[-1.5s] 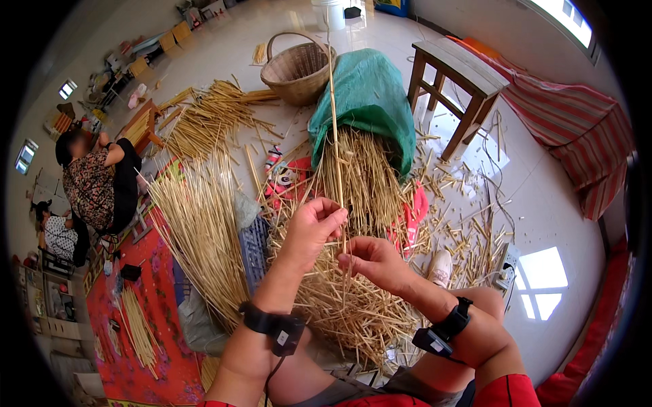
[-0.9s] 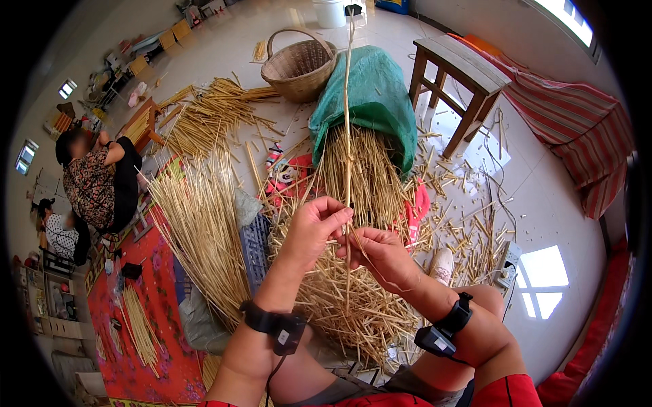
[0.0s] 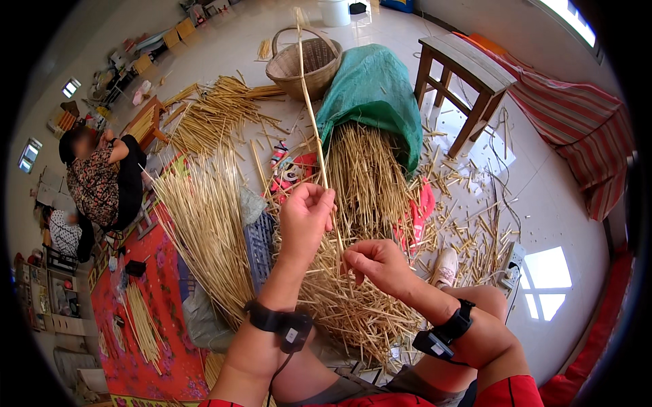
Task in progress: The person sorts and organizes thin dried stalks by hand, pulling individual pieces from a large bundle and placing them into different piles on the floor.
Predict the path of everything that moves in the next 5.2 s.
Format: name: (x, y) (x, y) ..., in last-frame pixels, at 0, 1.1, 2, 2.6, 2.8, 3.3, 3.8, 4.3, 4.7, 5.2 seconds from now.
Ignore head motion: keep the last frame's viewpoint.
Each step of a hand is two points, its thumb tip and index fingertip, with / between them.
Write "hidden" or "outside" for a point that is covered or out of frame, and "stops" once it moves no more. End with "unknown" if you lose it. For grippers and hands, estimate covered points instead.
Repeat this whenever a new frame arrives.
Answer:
long thin dried stalk: (320, 155) (341, 146) (308, 145) (301, 149) (305, 147) (315, 151) (378, 162) (394, 163) (391, 163) (397, 164)
left hand: (332, 191)/(329, 197) (347, 197)/(348, 200) (324, 186)/(328, 189) (322, 184)/(325, 184) (326, 186)/(327, 186) (323, 186)/(337, 187) (369, 217)/(368, 220) (374, 227)/(373, 229) stops
right hand: (348, 257)/(344, 262) (353, 252)/(349, 257) (349, 256)/(348, 259) (348, 259)/(344, 259) (347, 257)/(343, 257) (353, 269)/(353, 269) (379, 205)/(375, 207) (384, 205)/(382, 210) (379, 214)/(380, 218) (381, 221)/(380, 222)

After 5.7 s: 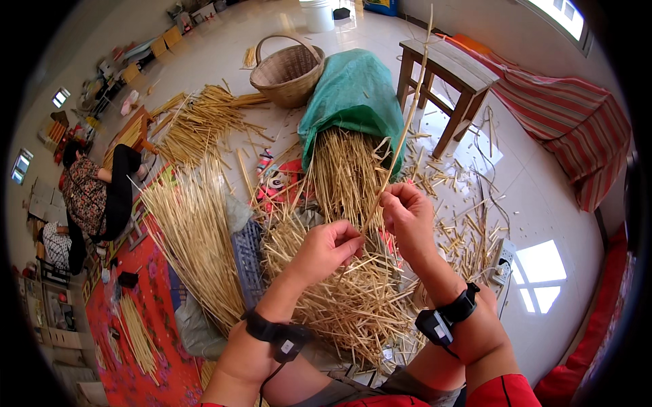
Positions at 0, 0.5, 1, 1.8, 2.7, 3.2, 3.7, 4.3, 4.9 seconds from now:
long thin dried stalk: (392, 168) (404, 171) (376, 168) (373, 167) (377, 170) (373, 171) (369, 171) (364, 173) (394, 178)
left hand: (362, 241)/(360, 243) (366, 241)/(366, 244) (361, 234)/(359, 237) (360, 232)/(359, 236) (358, 229)/(359, 235) (359, 231)/(366, 238) (354, 231)/(366, 242) (352, 229)/(361, 237) (368, 241)/(370, 244)
right hand: (384, 194)/(381, 198) (392, 192)/(391, 201) (369, 213)/(367, 218) (365, 216)/(364, 218) (362, 220)/(362, 220) (365, 221)/(363, 227) (365, 218)/(362, 227) (368, 273)/(370, 273) (377, 200)/(371, 203)

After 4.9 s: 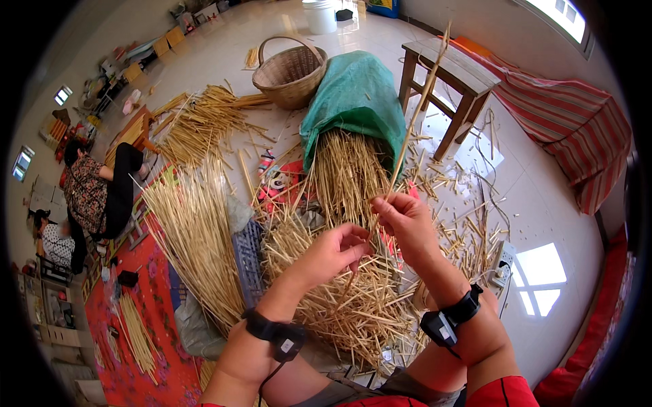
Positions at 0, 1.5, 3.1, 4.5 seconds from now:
long thin dried stalk: (394, 179) (382, 188) (366, 193) (346, 199)
left hand: (368, 242)/(371, 245) (364, 234)/(364, 240) (361, 232)/(367, 240) (349, 221)/(353, 223)
right hand: (377, 202)/(372, 204) (370, 215)/(368, 222) (371, 216)/(369, 221) (363, 223)/(363, 223)

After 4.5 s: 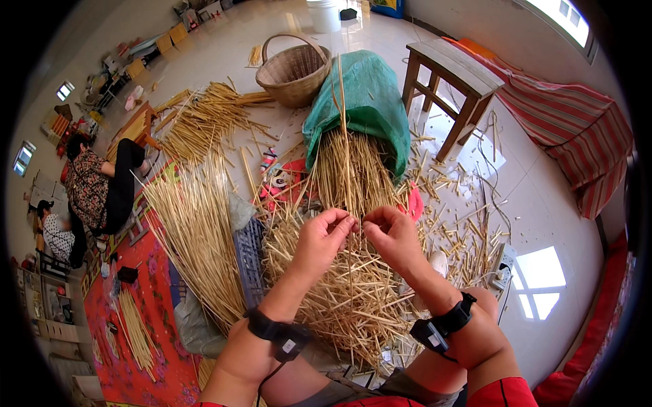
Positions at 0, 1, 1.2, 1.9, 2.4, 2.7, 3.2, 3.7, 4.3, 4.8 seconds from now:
long thin dried stalk: (349, 198) (369, 208) (365, 208) (349, 218) stops
left hand: (352, 220)/(355, 222) (366, 232)/(371, 237) (363, 232)/(365, 235) (345, 217)/(348, 218) (347, 224)/(349, 223) (348, 226)/(349, 226) (346, 226)/(348, 226) (344, 223)/(347, 223) (350, 217)/(352, 217) (344, 216)/(347, 219)
right hand: (366, 223)/(365, 223) (373, 217)/(372, 221) (367, 221)/(368, 223) (353, 234)/(357, 233) (354, 237)/(360, 234) (355, 237)/(361, 236) (350, 239)/(355, 237) (349, 233)/(345, 237) (353, 230)/(347, 234) (349, 235)/(349, 233)

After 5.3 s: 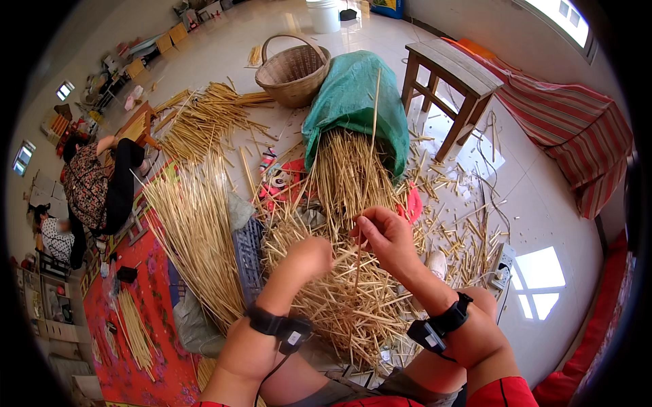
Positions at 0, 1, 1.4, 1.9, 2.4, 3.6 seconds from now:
long thin dried stalk: (361, 220) (355, 231) (343, 231) (359, 237) stops
left hand: (327, 265)/(324, 264) (355, 218)/(356, 218) (345, 207)/(344, 208) (362, 222)/(359, 218) (362, 225)/(360, 225) (359, 221)/(361, 219)
right hand: (361, 219)/(358, 223) (369, 208)/(368, 205) (369, 200)/(368, 200) (370, 208)/(372, 211) (369, 215)/(371, 217) (366, 209)/(365, 215)

